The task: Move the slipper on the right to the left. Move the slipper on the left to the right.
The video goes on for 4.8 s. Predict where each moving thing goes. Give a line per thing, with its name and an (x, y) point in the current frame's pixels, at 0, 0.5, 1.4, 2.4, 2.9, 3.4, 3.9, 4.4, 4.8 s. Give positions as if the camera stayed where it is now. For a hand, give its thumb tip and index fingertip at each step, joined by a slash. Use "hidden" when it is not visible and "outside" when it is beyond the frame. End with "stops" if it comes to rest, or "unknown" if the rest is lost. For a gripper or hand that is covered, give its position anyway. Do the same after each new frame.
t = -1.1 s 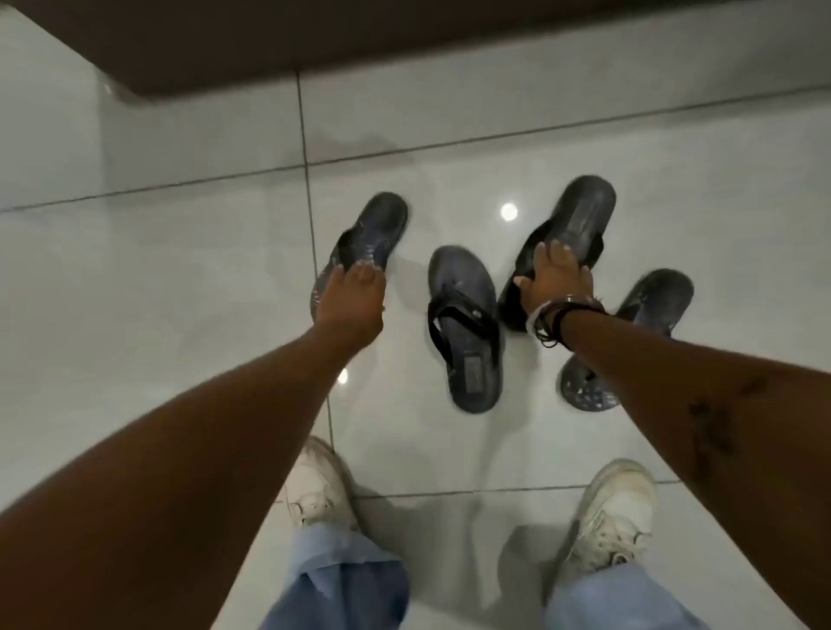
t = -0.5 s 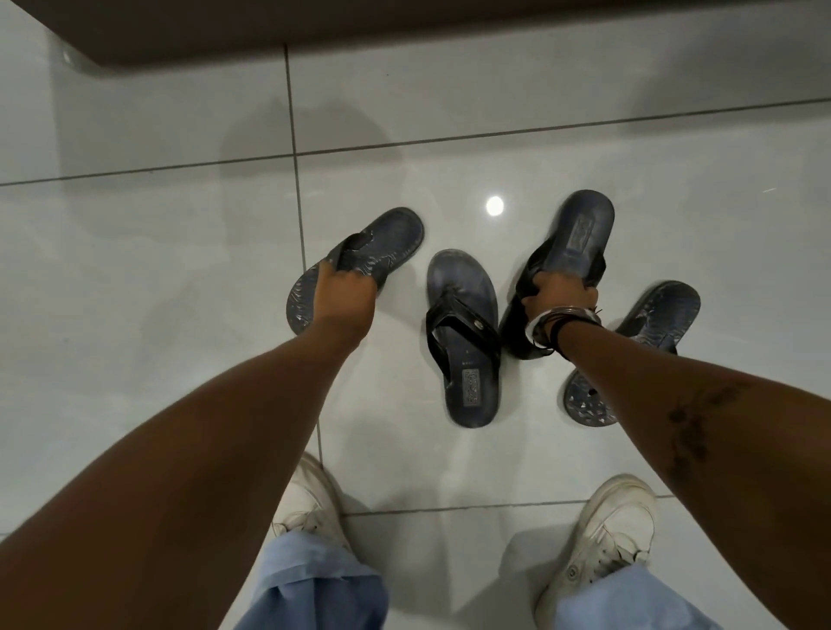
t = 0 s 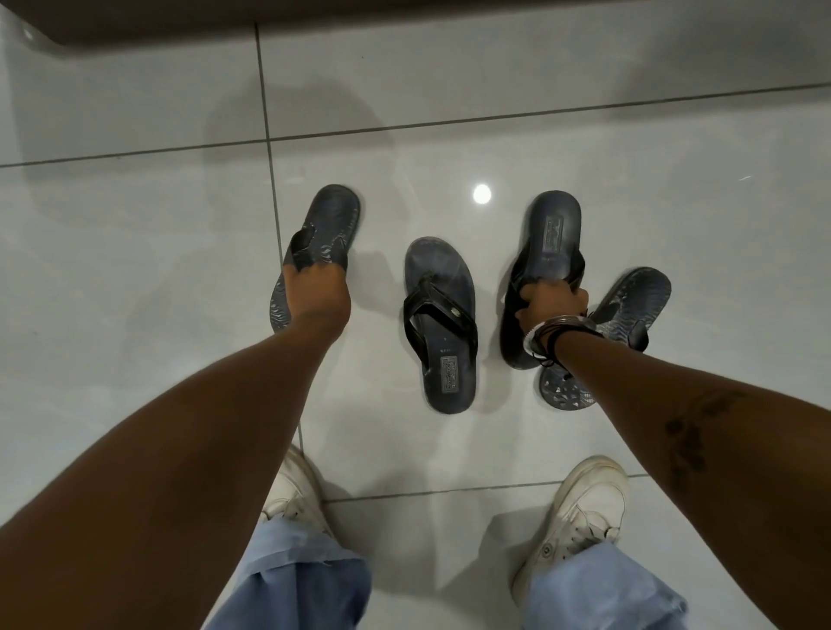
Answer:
dark flip-flop with white speckled pattern: (316, 261) (316, 259) (292, 271) (274, 286) stops
black flip-flop with heel label: (441, 325) (441, 325) (441, 325) (441, 325) (452, 319) (462, 294) (476, 280) (526, 291) (544, 298)
black flip-flop with heel label: (544, 278) (543, 278) (543, 278) (543, 278) (581, 297) (611, 307) (626, 316) (617, 306) (623, 307)
dark flip-flop with white speckled pattern: (606, 339) (607, 337) (408, 245) (335, 283) stops
left hand: (329, 287)/(328, 284) (330, 292)/(331, 292) (304, 288)/(302, 284) (406, 336)/(418, 337) (405, 335)/(413, 336) (419, 297)/(432, 286) (480, 319)/(479, 320) (564, 286)/(550, 279) (529, 283)/(532, 290)
right hand: (524, 311)/(528, 301) (586, 352)/(605, 346) (404, 269)/(404, 262) (530, 313)/(530, 284) (542, 325)/(565, 321) (590, 343)/(578, 334) (602, 343)/(599, 343) (592, 337)/(583, 329) (591, 317)/(587, 309)

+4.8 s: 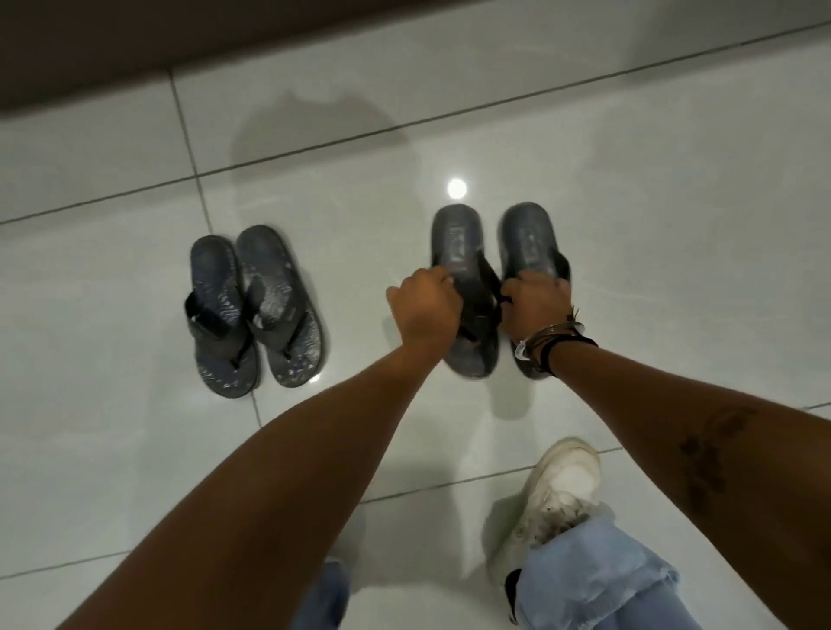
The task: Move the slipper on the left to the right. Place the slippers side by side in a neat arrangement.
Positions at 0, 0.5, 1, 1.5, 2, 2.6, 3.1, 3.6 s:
dark flip-flop with white speckled pattern: (222, 316) (216, 312) (212, 311) (175, 270) (212, 253) (176, 261) stops
black flip-flop with heel label: (465, 291) (456, 283) (456, 283) (456, 283) (456, 283) (452, 289) (516, 205) (514, 184)
black flip-flop with heel label: (535, 290) (513, 280) (513, 280) (513, 280) (513, 280) (519, 283) (579, 194) (580, 169)
dark flip-flop with white speckled pattern: (279, 305) (284, 301) (274, 299) (232, 255) (272, 244) (235, 251) stops
left hand: (441, 279)/(449, 286) (247, 290)/(238, 302) (229, 285)/(221, 298) (184, 238)/(173, 251) (234, 222)/(217, 242) (365, 253)/(333, 245) (384, 280)/(336, 260) (390, 283)/(340, 262)
right hand: (510, 303)/(509, 295) (333, 320)/(336, 263) (354, 332)/(335, 283) (352, 334)/(332, 282) (368, 345)/(364, 284) (481, 302)/(494, 303) (550, 193)/(566, 187) (545, 168)/(563, 156)

